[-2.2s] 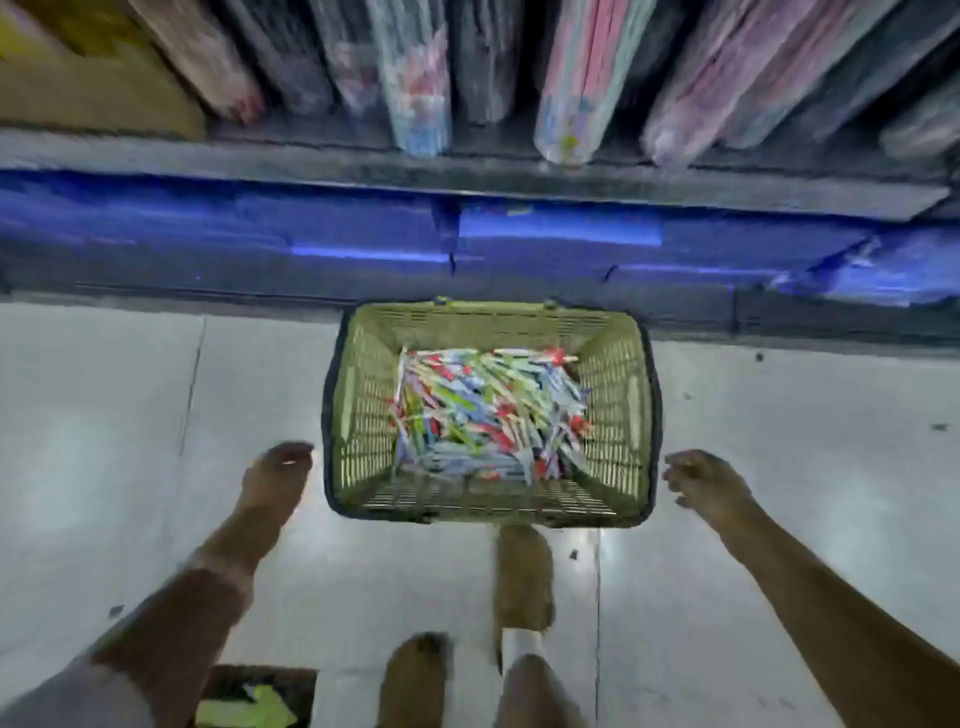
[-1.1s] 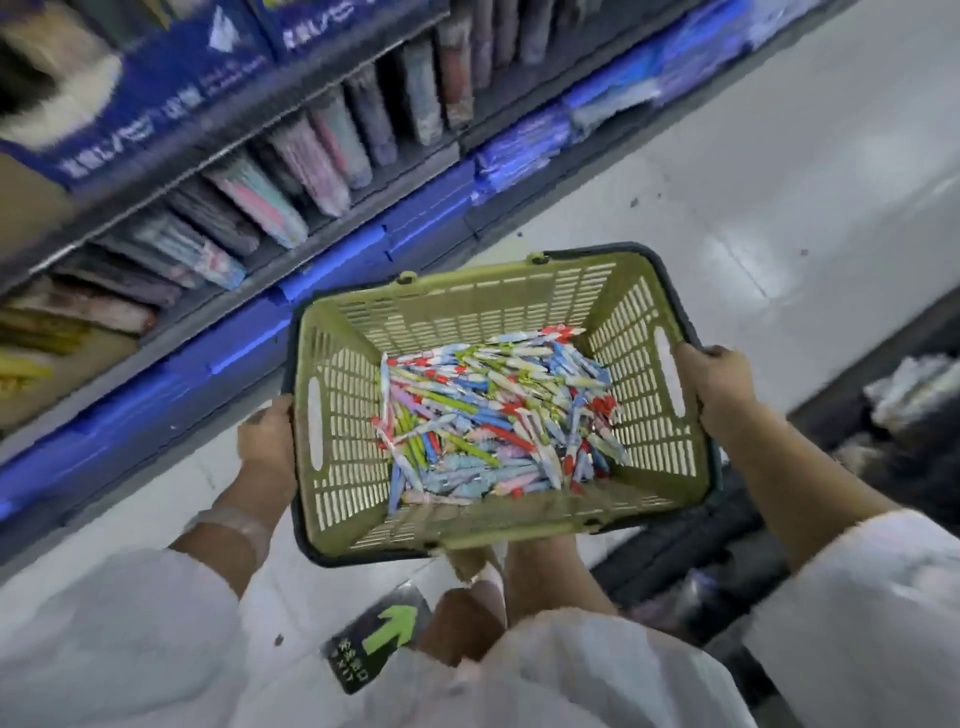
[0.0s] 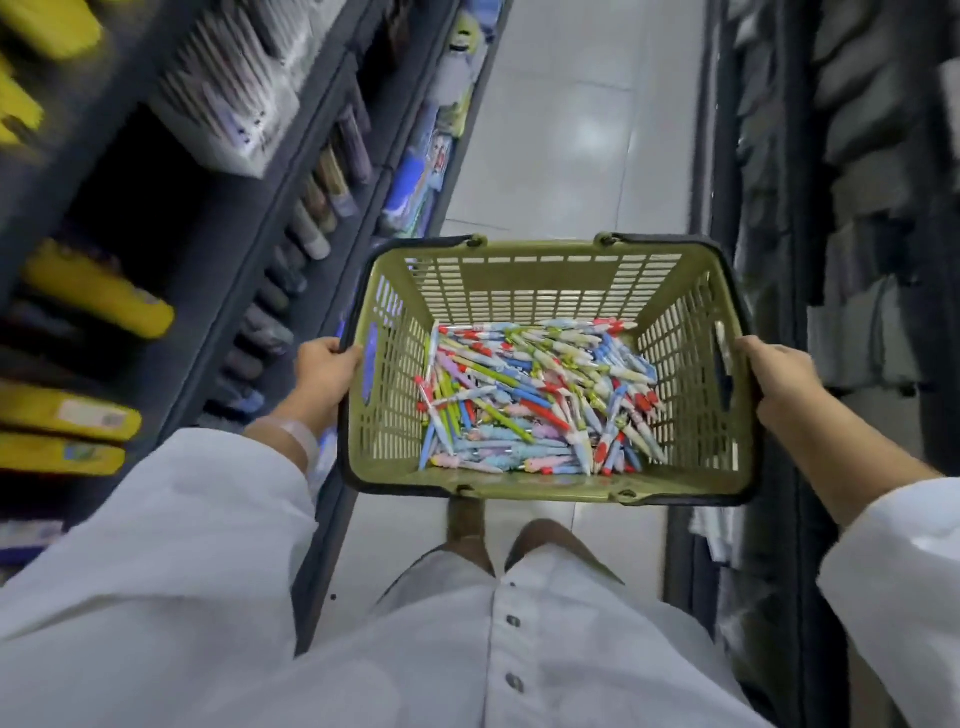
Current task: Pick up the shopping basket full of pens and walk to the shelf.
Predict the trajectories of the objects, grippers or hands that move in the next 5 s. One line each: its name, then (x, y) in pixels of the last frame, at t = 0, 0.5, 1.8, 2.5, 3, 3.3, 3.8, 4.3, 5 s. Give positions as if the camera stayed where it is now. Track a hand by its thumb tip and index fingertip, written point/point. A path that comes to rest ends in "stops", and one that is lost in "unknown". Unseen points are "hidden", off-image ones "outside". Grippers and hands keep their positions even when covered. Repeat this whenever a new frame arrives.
green shopping basket of pens: (546, 375) (619, 93) outside outside outside outside outside outside outside
left hand: (360, 348)/(358, 360) (478, 63)/(478, 60) outside outside outside outside outside outside outside
right hand: (734, 336)/(731, 348) (770, 74)/(766, 91) outside outside outside outside outside outside outside

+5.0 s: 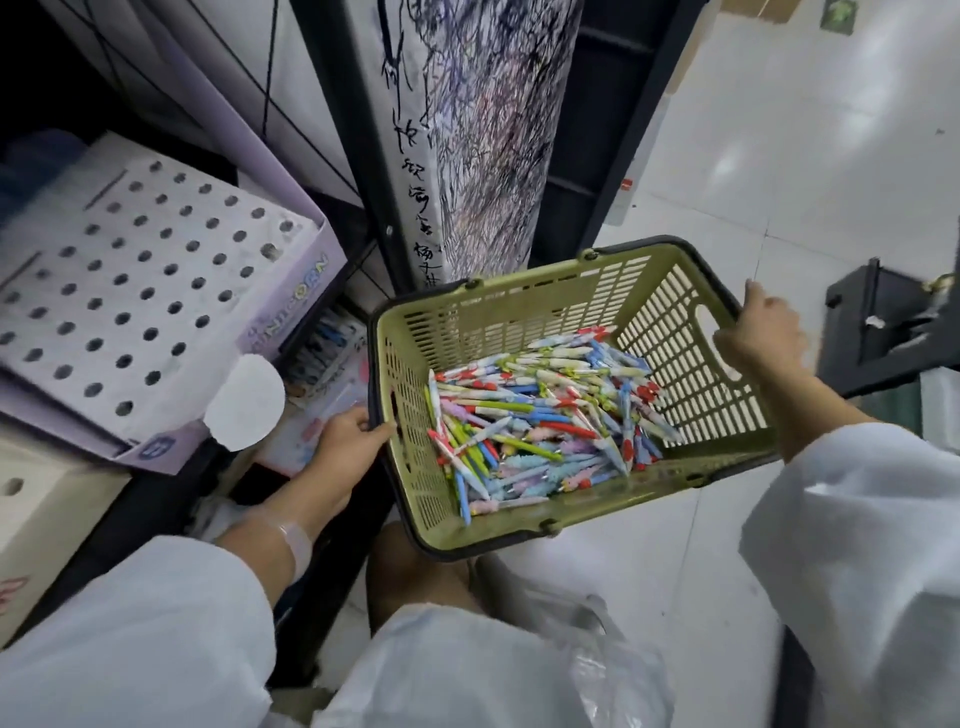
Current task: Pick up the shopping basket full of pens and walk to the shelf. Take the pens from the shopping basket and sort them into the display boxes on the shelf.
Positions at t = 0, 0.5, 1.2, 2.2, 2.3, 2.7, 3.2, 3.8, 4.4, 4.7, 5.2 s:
blue-topped pen with red grip: hidden hidden hidden (368, 481) (269, 486) outside outside outside outside stops
white pen with red top: hidden hidden hidden (273, 510) (217, 579) outside outside outside outside outside outside
blue and cream pen with red ball: hidden hidden hidden (279, 595) (178, 692) outside outside outside outside outside outside
left hand: (395, 421)/(394, 421) (492, 401)/(493, 391) (472, 398)/(481, 398) (255, 488)/(290, 462) (166, 558)/(204, 519) outside outside outside outside outside outside
right hand: (725, 327)/(748, 289) (525, 416)/(527, 389) (529, 407)/(541, 403) (304, 476)/(288, 508) (204, 488)/(186, 513) outside outside outside outside outside outside

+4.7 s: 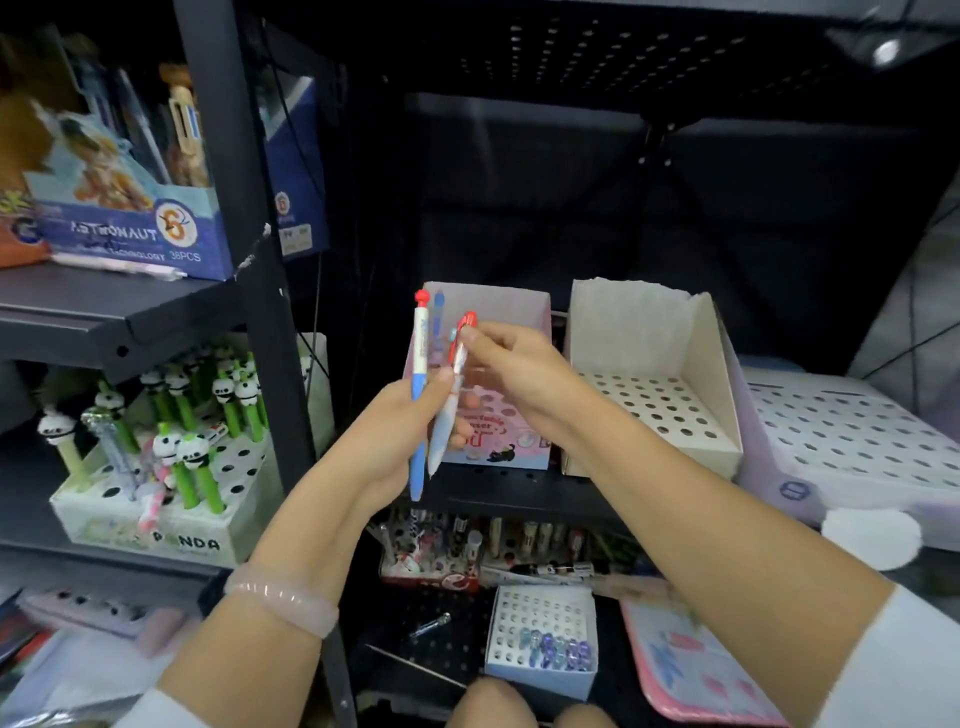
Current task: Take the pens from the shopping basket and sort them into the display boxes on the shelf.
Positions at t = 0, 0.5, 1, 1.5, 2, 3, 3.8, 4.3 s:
white pen with red top: (451, 393) (449, 342) (486, 308) (490, 332) (484, 324) stops
blue and cream pen with red ball: (418, 390) (411, 360) (407, 358) (418, 361) (508, 311) (596, 328) (588, 337) (591, 343)
left hand: (454, 367)/(475, 390) (440, 346)/(452, 364) (405, 370)/(427, 336) (419, 371)/(440, 343) (515, 327)/(531, 318) (531, 357)/(544, 338) (557, 346)/(567, 326) (913, 619)/(941, 600)
right hand: (458, 329)/(443, 353) (461, 306)/(445, 316) (492, 277)/(496, 281) (488, 321)/(494, 320) (510, 299)/(506, 305) (594, 325)/(600, 330) (594, 343)/(588, 342) (938, 609)/(916, 611)

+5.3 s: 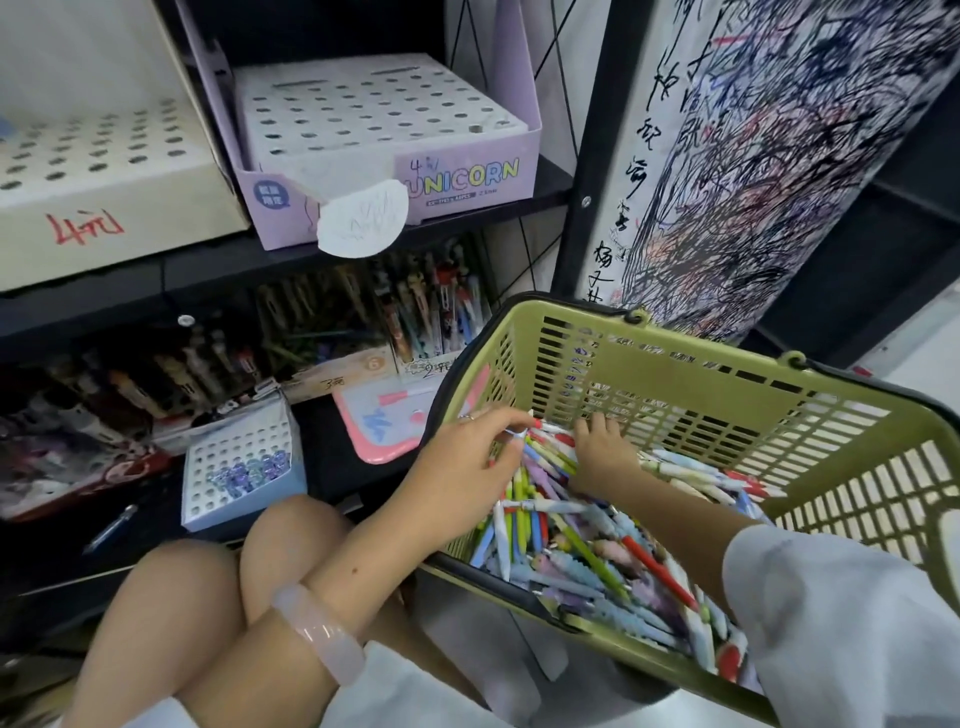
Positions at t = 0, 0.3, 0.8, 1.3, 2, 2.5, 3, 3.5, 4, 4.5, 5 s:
green ball-top pen: hidden hidden hidden (616, 360) (511, 316) (108, 165) outside outside outside outside outside
white pen with pink top: hidden hidden (592, 365) (609, 298) (382, 193) (5, 18) outside outside outside outside outside
blue and cream pen with red ball: hidden hidden hidden (594, 341) (489, 275) (134, 121) outside outside outside outside outside
blue and cream pen with red ball: hidden hidden hidden (596, 410) (486, 358) (142, 264) outside outside outside outside outside
white pen with red spots: hidden hidden hidden (577, 410) (463, 346) (96, 230) outside outside outside outside outside
left hand: (519, 432)/(538, 413) (520, 432)/(538, 415) (526, 428)/(543, 410) (564, 432)/(545, 389) (525, 379)/(531, 334) (214, 258)/(227, 221) outside outside outside outside outside
right hand: (570, 477)/(577, 424) (568, 484)/(582, 435) (596, 428)/(598, 403) (566, 394)/(556, 391) (449, 336)/(430, 312) (39, 211)/(49, 235) outside outside outside/(30, 2) outside/(27, 28) (23, 37)/(44, 49)

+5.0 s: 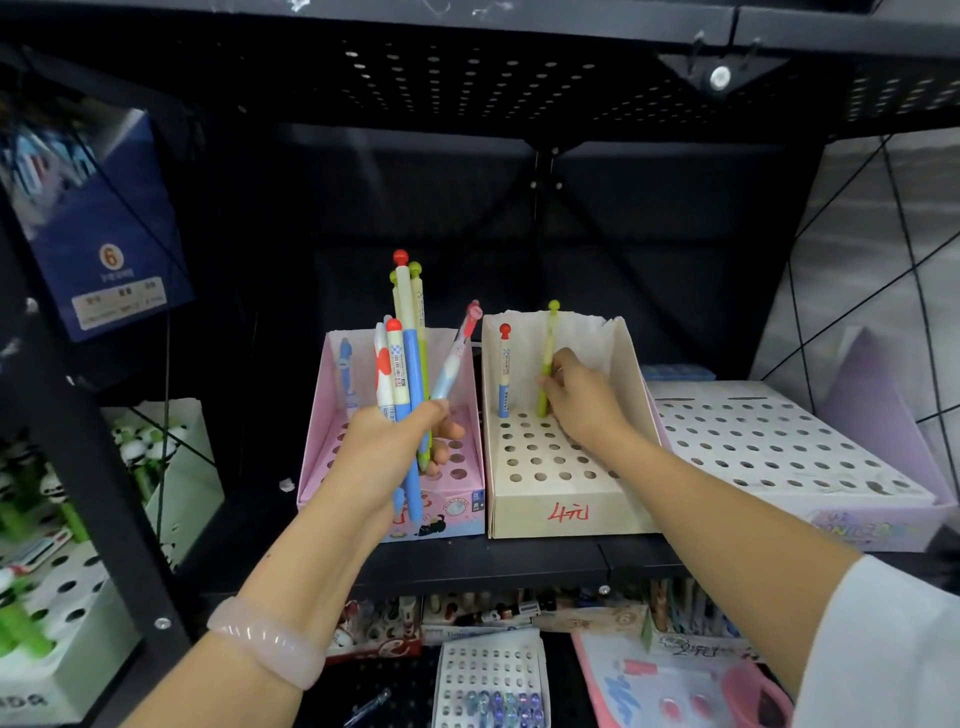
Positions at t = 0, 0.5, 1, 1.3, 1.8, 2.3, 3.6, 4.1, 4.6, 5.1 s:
white pen with pink top: (458, 354) (454, 348) (411, 319) (409, 349) (405, 382) (405, 382) hidden hidden hidden hidden
green ball-top pen: hidden (419, 352) (301, 350) (265, 357) (285, 364) (366, 370) (563, 369) stops
green ball-top pen: hidden hidden (300, 349) (268, 357) (291, 365) (347, 371) (447, 386) (564, 317) (552, 363) (543, 390)
blue and cream pen with red ball: (408, 339) (408, 337) (290, 333) (260, 338) (282, 346) (331, 337) (424, 360) (446, 352) (428, 364) (445, 360)
blue and cream pen with red ball: (403, 420) (405, 418) (294, 421) (271, 433) (287, 443) (326, 435) (404, 428) (428, 425) (414, 435) (422, 434)
white pen with red spots: (384, 386) (384, 383) (272, 383) (249, 399) (266, 406) (309, 396) (388, 390) (413, 385) (395, 395) (408, 395)
left hand: (441, 399)/(443, 403) (442, 396)/(443, 402) (328, 401)/(330, 408) (300, 416)/(303, 417) (315, 421)/(318, 425) (361, 403)/(366, 404) (440, 402)/(441, 407) (462, 397)/(461, 409) (450, 403)/(447, 425) (460, 407)/(459, 423)
right hand: (540, 370)/(546, 376) (513, 325)/(511, 343) (431, 276)/(429, 289) (414, 317)/(426, 319) (422, 354)/(428, 343) (396, 299)/(391, 316) (559, 333)/(569, 336) (573, 293)/(564, 310) (547, 352)/(552, 360) (473, 322)/(464, 342)

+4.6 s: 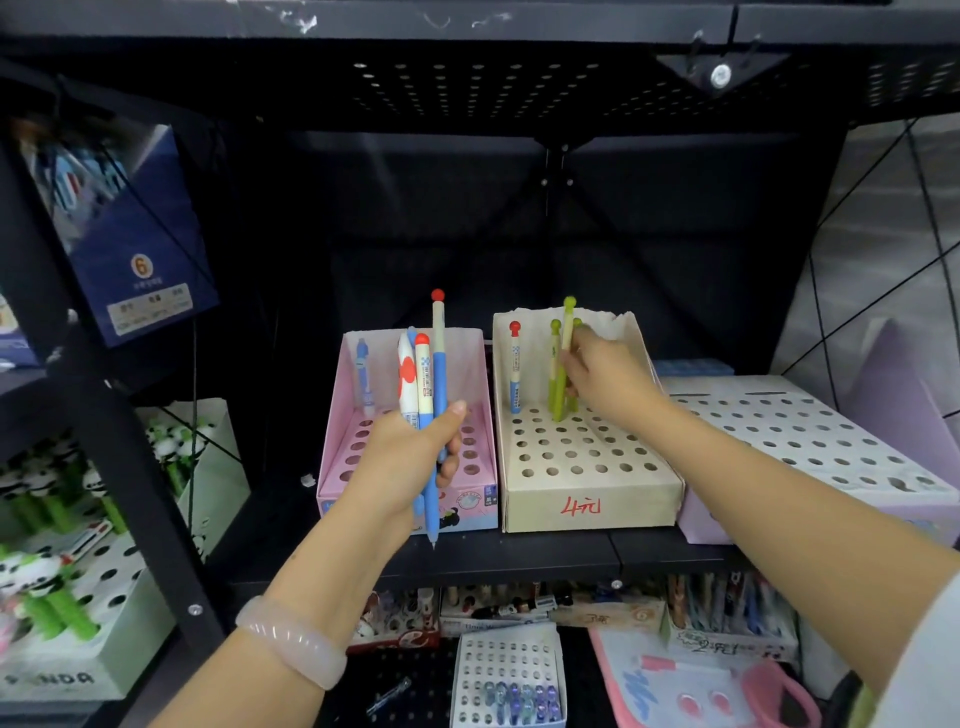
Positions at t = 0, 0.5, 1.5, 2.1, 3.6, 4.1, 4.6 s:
green ball-top pen: (562, 360) (552, 387) stops
blue and cream pen with red ball: (439, 363) (455, 360) (537, 301) (541, 347) (532, 349) stops
blue and cream pen with red ball: (427, 432) (435, 431) (414, 438) (419, 439) (550, 335) (516, 376) (518, 375)
blue-topped pen with red grip: hidden hidden hidden hidden (438, 403) (428, 412) (466, 414)
white pen with red spots: (408, 393) (421, 393) (394, 399) (402, 394) (423, 391) (400, 397) (437, 395)
left hand: (461, 401)/(459, 423) (471, 404)/(471, 420) (423, 388)/(430, 409) (439, 390)/(437, 411) (448, 396)/(467, 400) (439, 398)/(445, 406) (488, 405)/(475, 408)
right hand: (558, 349)/(564, 357) (483, 321)/(474, 341) (560, 278)/(557, 284) (544, 323)/(556, 330) (559, 295)/(565, 304) (515, 362)/(524, 370) (468, 351)/(475, 372)

